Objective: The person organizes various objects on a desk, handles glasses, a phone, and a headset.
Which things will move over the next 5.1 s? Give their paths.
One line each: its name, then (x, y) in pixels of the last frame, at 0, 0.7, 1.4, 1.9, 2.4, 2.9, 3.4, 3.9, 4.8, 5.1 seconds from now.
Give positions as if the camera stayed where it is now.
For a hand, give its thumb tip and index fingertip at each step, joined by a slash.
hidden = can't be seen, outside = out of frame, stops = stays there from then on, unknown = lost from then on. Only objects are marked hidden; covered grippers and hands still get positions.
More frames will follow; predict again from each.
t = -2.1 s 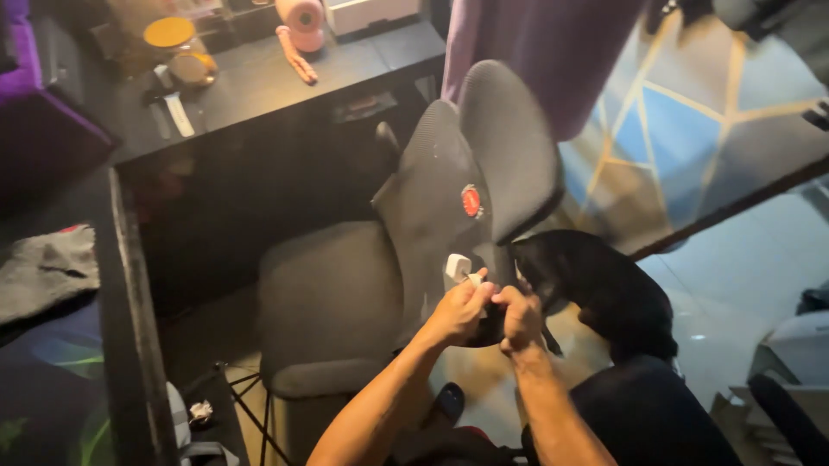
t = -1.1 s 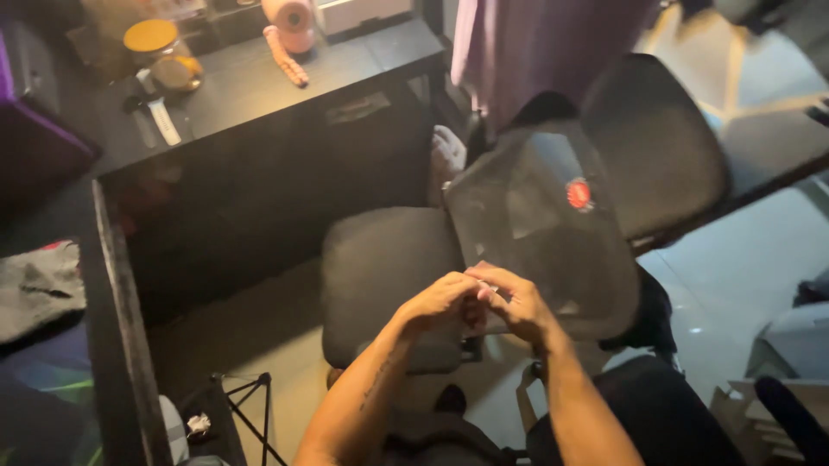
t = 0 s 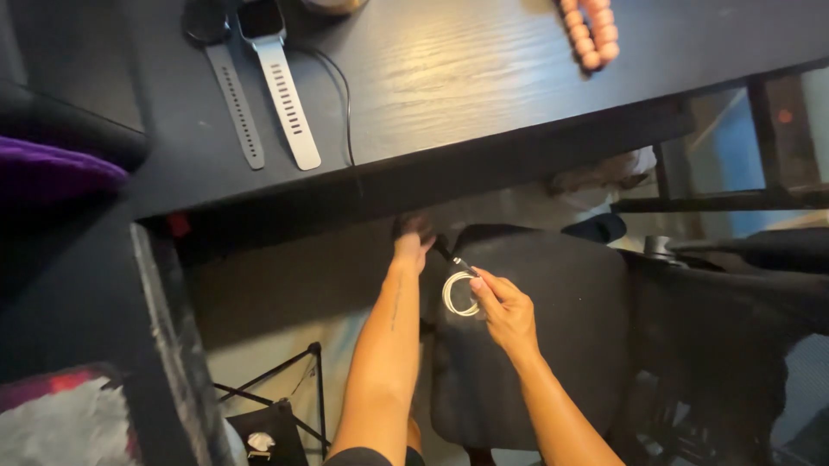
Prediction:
white charger with coiled cable: (461, 291) (441, 239) hidden hidden hidden hidden hidden hidden hidden hidden
small black desk drawer: hidden (415, 225) (423, 231) (425, 229) (425, 202) hidden hidden hidden hidden hidden
left hand: (414, 218)/(417, 212) (421, 246)/(431, 245) (410, 273)/(414, 268) (391, 274)/(396, 267) (390, 232)/(391, 216) (407, 218)/(412, 210) (463, 442)/(450, 392) outside outside unknown
right hand: (475, 281)/(473, 271) (446, 222)/(449, 224) (447, 190)/(456, 188) (479, 235)/(515, 227) (486, 199)/(497, 188) (496, 192)/(506, 182) (594, 395)/(570, 350) outside outside unknown

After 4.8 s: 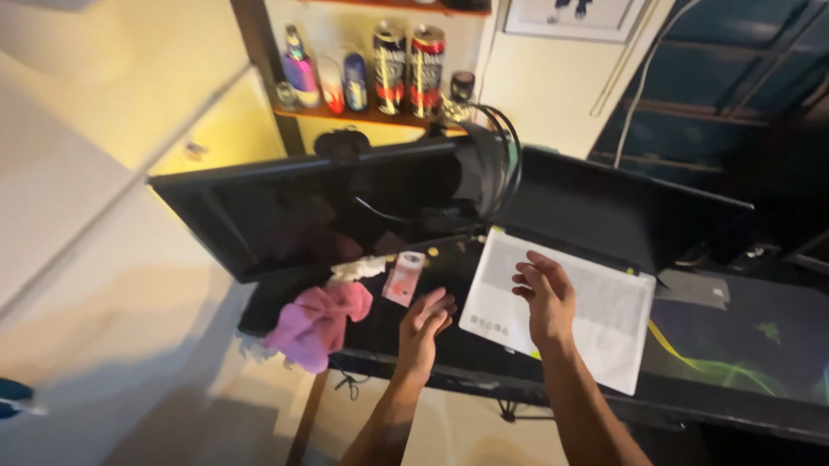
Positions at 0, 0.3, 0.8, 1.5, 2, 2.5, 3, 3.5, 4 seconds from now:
black wired headset: (477, 168) (477, 168) (471, 154) (467, 125) (479, 116) (476, 115) (490, 93) (493, 108) (351, 300)
left hand: (442, 312)/(442, 292) (444, 247)/(439, 220) (449, 152)/(438, 116) (423, 166)/(423, 131) (453, 134)/(425, 120) (433, 103)/(421, 92) (439, 83)/(429, 62) (442, 136)/(407, 99) (355, 289)/(364, 303)
right hand: (531, 269)/(529, 255) (513, 205)/(534, 181) (481, 175)/(497, 156) (493, 130)/(508, 113) (506, 113)/(517, 93) (513, 109)/(517, 92) (523, 121)/(538, 86) (547, 129)/(562, 92) (388, 290)/(371, 258)

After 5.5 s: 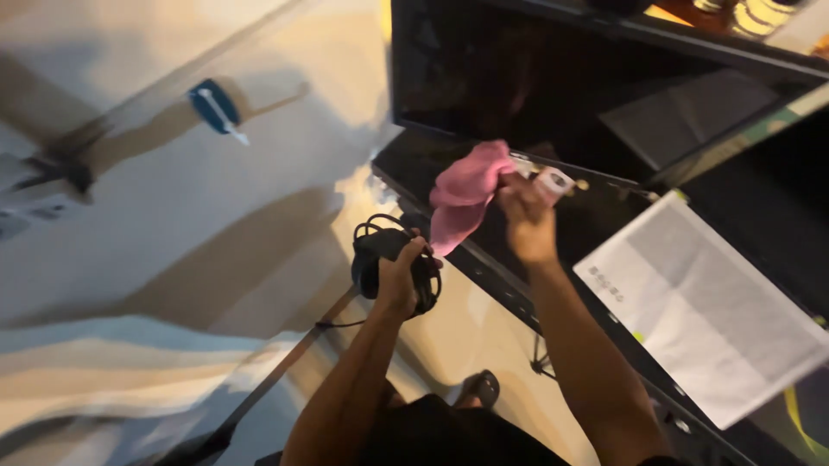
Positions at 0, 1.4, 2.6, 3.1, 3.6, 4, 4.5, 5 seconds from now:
black wired headset: (392, 263) (297, 333) (322, 316) (333, 301) (384, 272) (370, 261) (357, 253) (329, 253)
pink cloth: (466, 194) (563, 217) stops
left hand: (418, 240)/(418, 233) (305, 308)/(307, 300) (316, 295)/(327, 273) (358, 273)/(361, 266) (412, 270)/(410, 259) (394, 256)/(390, 242) (403, 249)/(391, 233) (376, 242)/(363, 231)
right hand: (507, 193)/(503, 177) (388, 283)/(392, 270) (360, 296)/(338, 266) (388, 270)/(384, 262) (429, 224)/(412, 224) (415, 242)/(404, 217) (411, 234)/(409, 235) (430, 233)/(413, 223)

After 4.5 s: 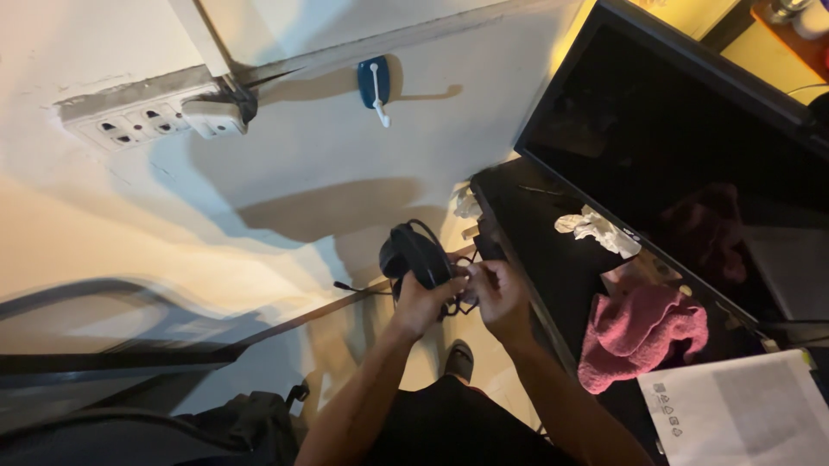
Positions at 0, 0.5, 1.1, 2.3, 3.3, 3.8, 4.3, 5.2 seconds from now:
black wired headset: (418, 264) (393, 252) (426, 268) (325, 233) (202, 329) (218, 362) (252, 351) (234, 325)
left hand: (462, 281)/(458, 259) (440, 262)/(432, 245) (464, 297)/(464, 275) (369, 228)/(349, 207) (161, 302)/(162, 296) (191, 337)/(188, 330) (195, 353)/(196, 325) (199, 298)/(194, 286)
right hand: (476, 270)/(473, 269) (496, 279)/(484, 262) (488, 258)/(498, 252) (423, 110)/(415, 113) (438, 231)/(440, 231) (452, 219)/(455, 221) (338, 352)/(321, 307) (408, 263)/(395, 257)

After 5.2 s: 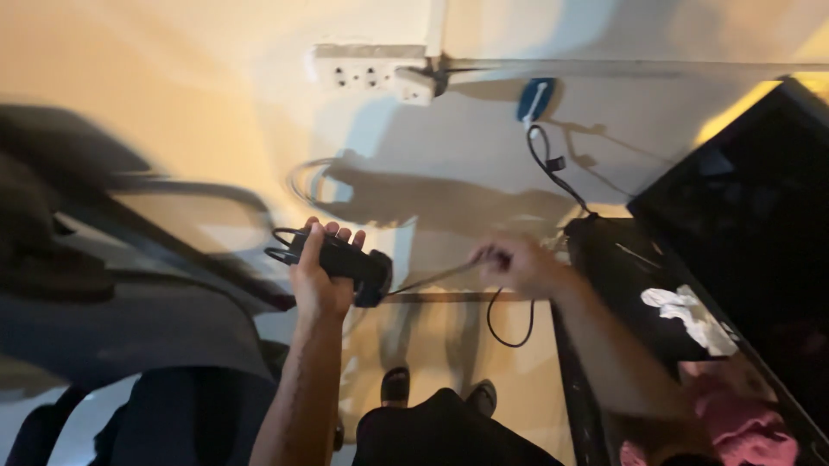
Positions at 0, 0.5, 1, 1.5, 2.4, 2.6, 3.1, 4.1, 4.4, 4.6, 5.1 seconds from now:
black wired headset: (332, 261) (321, 238) (335, 244) (359, 241) (423, 201) (434, 204) (385, 244) (441, 200) (464, 209) (467, 206) (435, 212)
left hand: (317, 228)/(315, 219) (301, 207)/(297, 199) (326, 211)/(319, 200) (388, 226)/(377, 205) (467, 178)/(453, 158) (472, 170)/(456, 157) (386, 202)/(380, 192) (479, 169)/(483, 177) (505, 174)/(503, 171) (512, 173)/(513, 176) (470, 176)/(459, 166)
right hand: (486, 270)/(476, 261) (596, 187)/(589, 167) (526, 116)/(531, 102) (502, 153)/(503, 143) (548, 161)/(541, 142) (548, 131)/(547, 117) (553, 141)/(548, 131) (573, 198)/(562, 193) (582, 137)/(585, 128) (578, 142)/(574, 132) (555, 180)/(555, 170)

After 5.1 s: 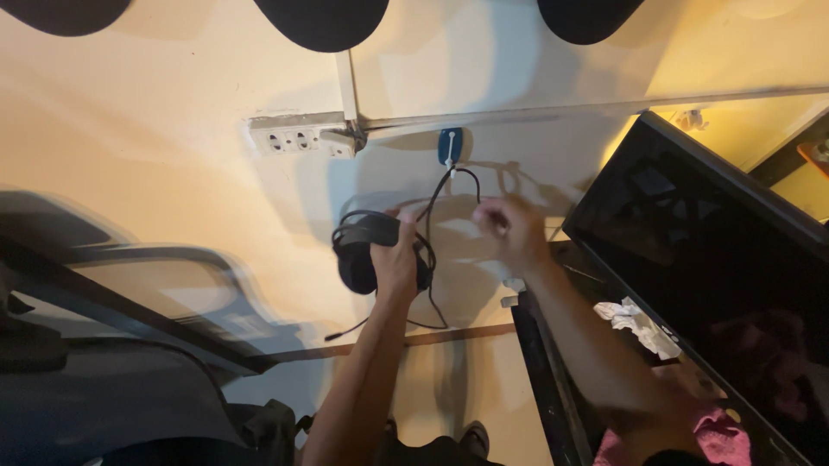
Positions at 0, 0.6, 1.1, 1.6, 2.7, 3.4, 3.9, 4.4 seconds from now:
black wired headset: (381, 254) (408, 254) (450, 246) (453, 226) (449, 220) stops
left hand: (408, 218)/(399, 210) (424, 234)/(434, 231) (391, 233)/(386, 210) (408, 203)/(407, 190) (423, 243)/(401, 215) (424, 260)/(401, 230) (424, 258)/(401, 230) (416, 256)/(396, 229)
right hand: (484, 214)/(483, 205) (450, 259)/(452, 224) (505, 221)/(497, 204) (502, 202)/(492, 189) (448, 281)/(455, 273) (466, 275)/(478, 258) (463, 271)/(465, 255) (461, 279)/(462, 258)

